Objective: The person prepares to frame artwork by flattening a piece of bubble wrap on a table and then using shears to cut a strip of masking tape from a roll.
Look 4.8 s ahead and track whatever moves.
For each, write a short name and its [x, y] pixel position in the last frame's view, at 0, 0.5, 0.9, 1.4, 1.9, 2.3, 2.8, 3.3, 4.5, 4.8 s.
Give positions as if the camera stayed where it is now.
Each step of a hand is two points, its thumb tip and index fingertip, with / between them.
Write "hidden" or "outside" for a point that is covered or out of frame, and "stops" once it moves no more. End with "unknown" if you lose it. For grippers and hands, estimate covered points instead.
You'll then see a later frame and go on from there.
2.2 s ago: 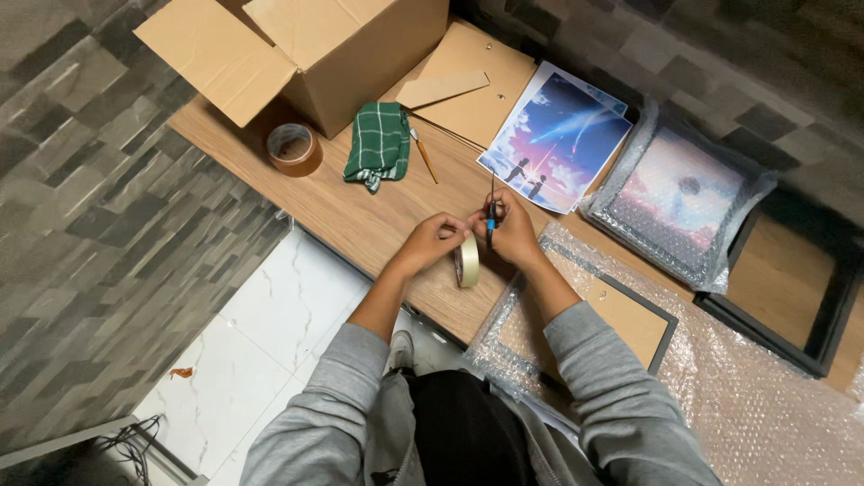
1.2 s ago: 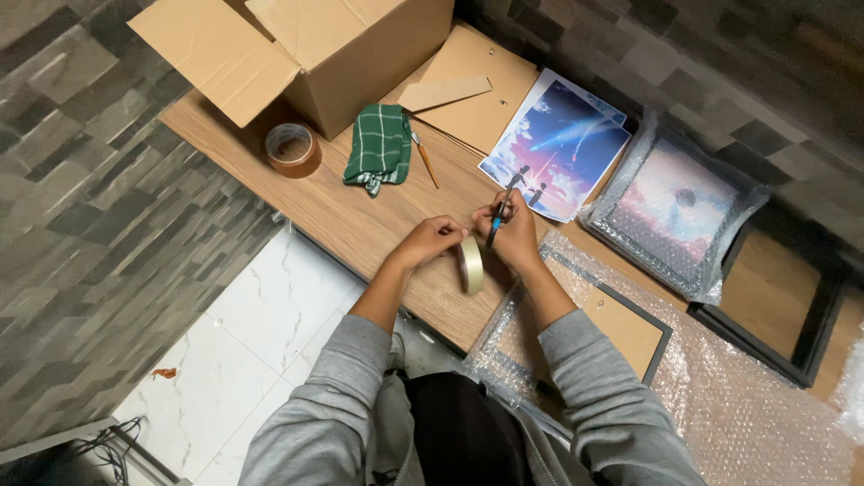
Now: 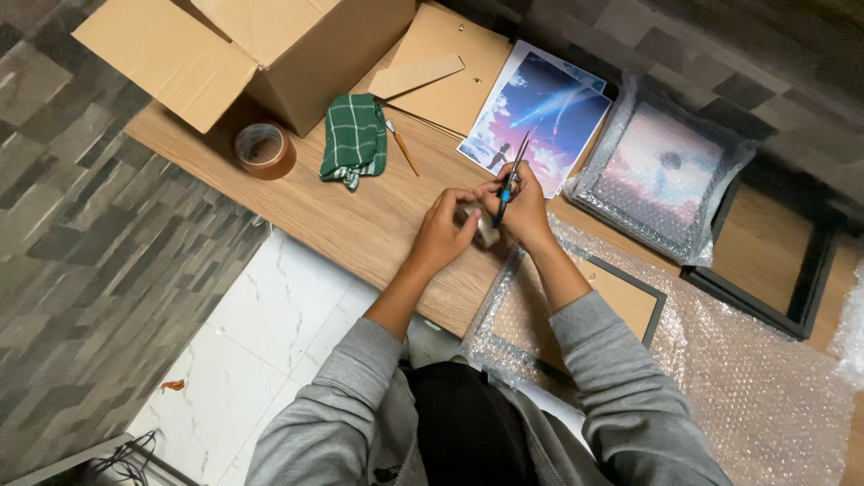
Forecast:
cream-colored tape roll: [481, 225] [474, 233] [459, 251] [459, 256] [460, 256] [462, 257] [463, 256] stops
black and blue scissors: [509, 188] [518, 204] [494, 246] [497, 248] [496, 248] [497, 246] [526, 237] [512, 229] stops
left hand: [477, 216]/[470, 200] [464, 199]/[462, 197] [453, 215]/[453, 210] [454, 215]/[452, 206] [457, 214]/[462, 211] [462, 223]/[463, 206] [470, 232]/[468, 210] [476, 237]/[472, 210] stops
right hand: [475, 194]/[495, 176] [485, 210]/[507, 190] [462, 256]/[481, 240] [463, 258]/[482, 245] [462, 259]/[479, 248] [468, 257]/[482, 246] [515, 258]/[523, 229] [511, 255]/[511, 224] [507, 255]/[508, 226] [503, 255]/[506, 225]

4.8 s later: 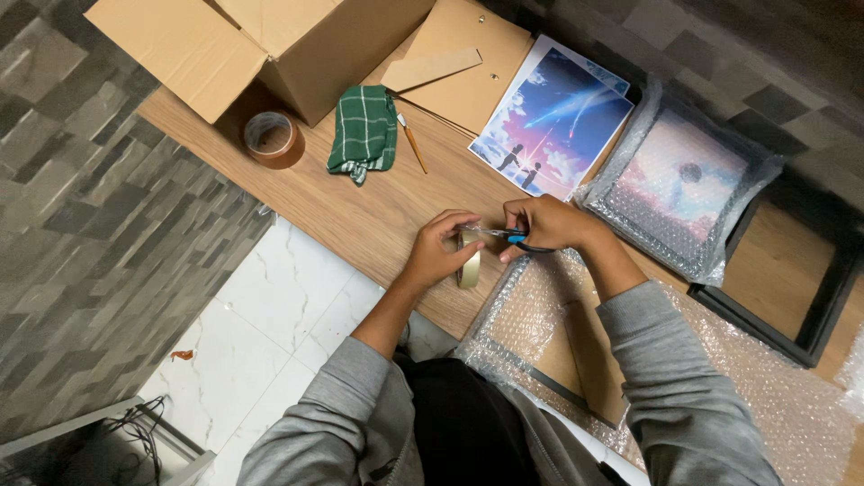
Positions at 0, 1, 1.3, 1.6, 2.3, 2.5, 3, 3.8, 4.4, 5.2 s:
black and blue scissors: [510, 236] [512, 241] [516, 239] [521, 244] [513, 234] [503, 231] [507, 223] [551, 239] [506, 234] [515, 224]
left hand: [481, 246]/[478, 218] [482, 250]/[482, 220] [482, 250]/[482, 220] [482, 250]/[480, 216] [477, 245]/[469, 208] [478, 241]/[473, 207] [482, 240]/[477, 229] [485, 248]/[486, 220] [491, 256]/[482, 214] [498, 260]/[486, 227]
right hand: [504, 263]/[509, 232] [504, 270]/[516, 236] [507, 273]/[519, 235] [514, 275]/[525, 240] [488, 250]/[496, 217] [482, 243]/[493, 212] [485, 229]/[496, 208] [535, 256]/[541, 234] [489, 246]/[498, 216] [493, 229]/[505, 207]

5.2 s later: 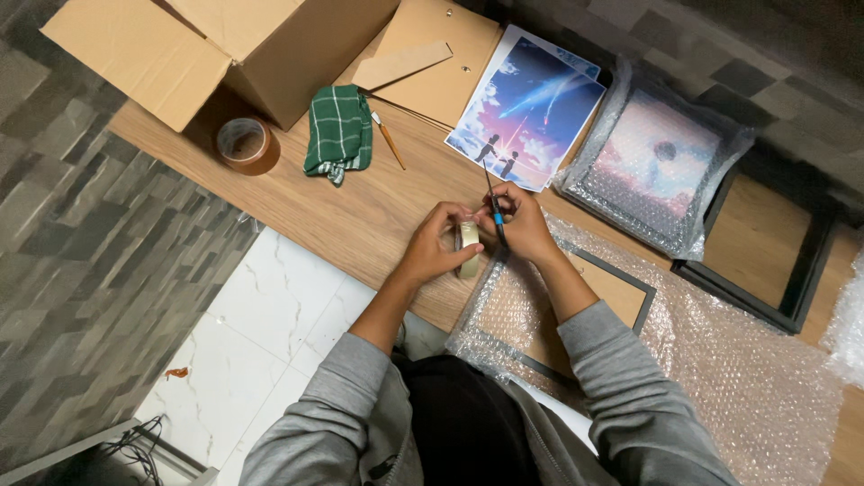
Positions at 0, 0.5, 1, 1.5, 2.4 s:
cream-colored tape roll: [467, 251] [467, 250] [471, 252] [448, 246] [337, 212]
black and blue scissors: [497, 212] [501, 207] [544, 221] [494, 234] [392, 212]
left hand: [481, 249]/[467, 217] [483, 247]/[476, 208] [485, 251]/[476, 197] [460, 241]/[428, 189] [338, 197]/[297, 160]
right hand: [475, 219]/[486, 196] [479, 214]/[490, 190] [529, 245]/[533, 218] [473, 253]/[491, 229] [391, 228]/[400, 214]

